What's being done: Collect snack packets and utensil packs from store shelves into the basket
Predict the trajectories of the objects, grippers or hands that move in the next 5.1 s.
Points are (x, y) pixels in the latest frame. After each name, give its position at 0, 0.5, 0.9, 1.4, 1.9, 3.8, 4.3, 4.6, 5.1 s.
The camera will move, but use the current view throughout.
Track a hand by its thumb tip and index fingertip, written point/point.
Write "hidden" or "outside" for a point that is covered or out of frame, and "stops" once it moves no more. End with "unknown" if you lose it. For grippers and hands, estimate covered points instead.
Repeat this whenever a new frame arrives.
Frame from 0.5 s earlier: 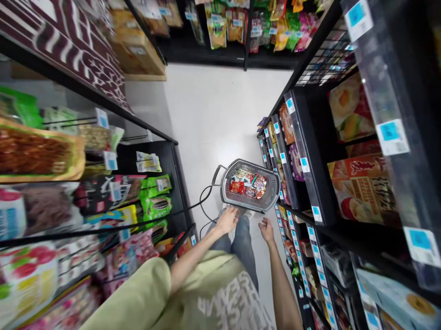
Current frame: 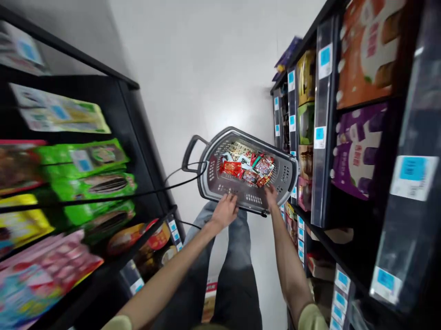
teal-edged snack packets: (262, 164) (262, 164) (262, 164) (243, 197) (238, 205) (243, 222) (245, 278) hidden hidden
stack of red-edged snack packets: (254, 176) (254, 176) (254, 176) (254, 176) (263, 169) (274, 189) outside outside outside
left hand: (236, 206)/(239, 199) (240, 201)/(243, 197) (236, 194)/(239, 190) (239, 198)/(237, 179) (239, 209)/(239, 197) (242, 222)/(243, 211) outside/(238, 255) unknown
right hand: (265, 186)/(268, 183) (263, 173)/(264, 173) (268, 172)/(269, 174) (247, 199)/(248, 198) (253, 180)/(257, 180) (285, 197)/(285, 197) outside outside outside

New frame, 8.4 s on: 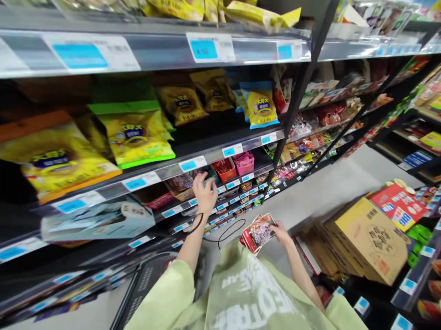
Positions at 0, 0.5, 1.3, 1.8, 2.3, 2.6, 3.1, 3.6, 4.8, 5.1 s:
stack of red-edged snack packets: (258, 233) (246, 251) (235, 262) (206, 260) (208, 262) (198, 250) (192, 248) (191, 257) (174, 256) (179, 257)
red-edged snack packet: hidden hidden (235, 222) (228, 213) (252, 230) (219, 242) (236, 228) (235, 227) (255, 257) (256, 257)
left hand: (215, 183)/(215, 179) (236, 238)/(246, 240) (228, 262)/(223, 250) (198, 260)/(196, 247) (200, 265)/(200, 248) (195, 251)/(192, 242) (194, 247)/(193, 238) (194, 255)/(194, 244) (189, 241)/(194, 243) (177, 238)/(190, 241)
right hand: (268, 227)/(268, 227) (250, 235)/(252, 233) (239, 213)/(238, 209) (229, 202)/(232, 198) (247, 203)/(244, 218) (219, 224)/(227, 226) (241, 213)/(241, 213) (246, 215)/(245, 216) (246, 238)/(256, 242) (246, 234)/(250, 243)

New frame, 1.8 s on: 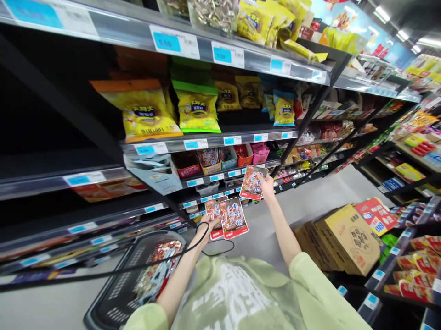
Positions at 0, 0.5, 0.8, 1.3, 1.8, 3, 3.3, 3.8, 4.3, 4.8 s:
stack of red-edged snack packets: (228, 219) (229, 221) (223, 210) (218, 208) (219, 213) (207, 209) (213, 209) (208, 213) (202, 219) (212, 183)
red-edged snack packet: (254, 182) (273, 195) (244, 202) (258, 194) (260, 192) (274, 214) (275, 213) (228, 212) hidden hidden
left hand: (224, 216)/(219, 210) (225, 221)/(222, 211) (223, 209)/(218, 204) (222, 205)/(218, 202) (224, 210)/(220, 205) (220, 200)/(223, 202) (213, 194)/(221, 199) unknown
right hand: (257, 173)/(257, 173) (272, 174)/(267, 186) (248, 188)/(251, 193) (266, 182)/(262, 185) (271, 183)/(268, 185) (267, 202)/(275, 204) (267, 199)/(273, 202) (236, 199)/(233, 210) (213, 201)/(220, 193) (240, 176)/(231, 177)

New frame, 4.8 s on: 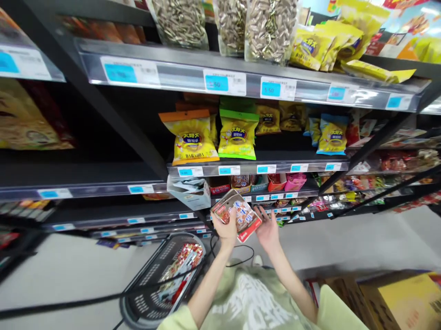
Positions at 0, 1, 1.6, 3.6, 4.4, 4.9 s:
stack of red-edged snack packets: (236, 215) (241, 209) (236, 181) hidden hidden hidden
left hand: (235, 208)/(224, 205) (244, 217)/(241, 204) (228, 196)/(226, 183) (198, 190)/(200, 181) (189, 210)/(192, 193) (174, 283)/(170, 275)
right hand: (268, 211)/(258, 208) (246, 215)/(244, 208) (247, 186)/(243, 179) unknown

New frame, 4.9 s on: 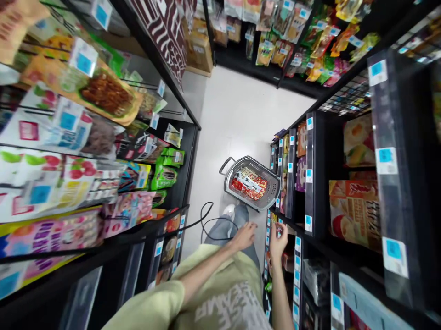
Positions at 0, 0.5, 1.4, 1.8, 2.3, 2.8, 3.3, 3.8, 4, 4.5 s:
long pale blue packs: (248, 182) (248, 182) (246, 185) (245, 186) (241, 177) (258, 183) (278, 233) outside outside outside
left hand: (253, 236)/(258, 229) (237, 210)/(239, 208) (242, 201)/(244, 199) (243, 200)/(245, 199) (241, 199)/(243, 196) (240, 206)/(242, 205) (247, 207)/(245, 203) (266, 278)/(267, 260) (280, 294)/(280, 278) outside/(304, 321)
right hand: (275, 227)/(277, 223) (252, 188)/(252, 183) unknown

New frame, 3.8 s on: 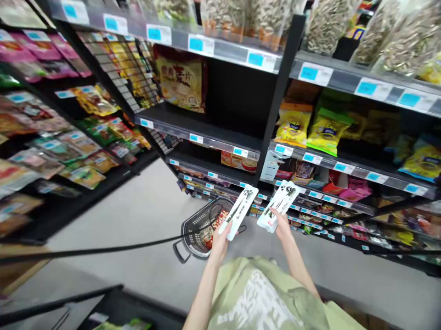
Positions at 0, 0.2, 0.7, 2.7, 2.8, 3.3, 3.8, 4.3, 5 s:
long pale blue packs: (278, 206) (295, 208) (287, 211) (344, 242) (343, 237) (341, 197) (277, 157) (269, 161) (272, 160)
light blue display box: (271, 167) (271, 167) (271, 167) (267, 160) (266, 164) (266, 172) (263, 171) (263, 170) (270, 166)
left hand: (233, 222)/(232, 219) (243, 215)/(244, 212) (271, 218)/(262, 203) (277, 167)/(261, 162) (275, 170)/(261, 165) (272, 183)/(258, 177) (271, 181)/(257, 175) (273, 180)/(259, 172) (278, 174)/(262, 166)
right hand: (270, 207)/(273, 204) (286, 211)/(287, 207) (285, 220)/(285, 214) (342, 244)/(332, 240) (341, 242)/(335, 236) (327, 205)/(325, 201) (277, 162)/(277, 157) (278, 163)/(274, 161) (284, 165)/(279, 158)

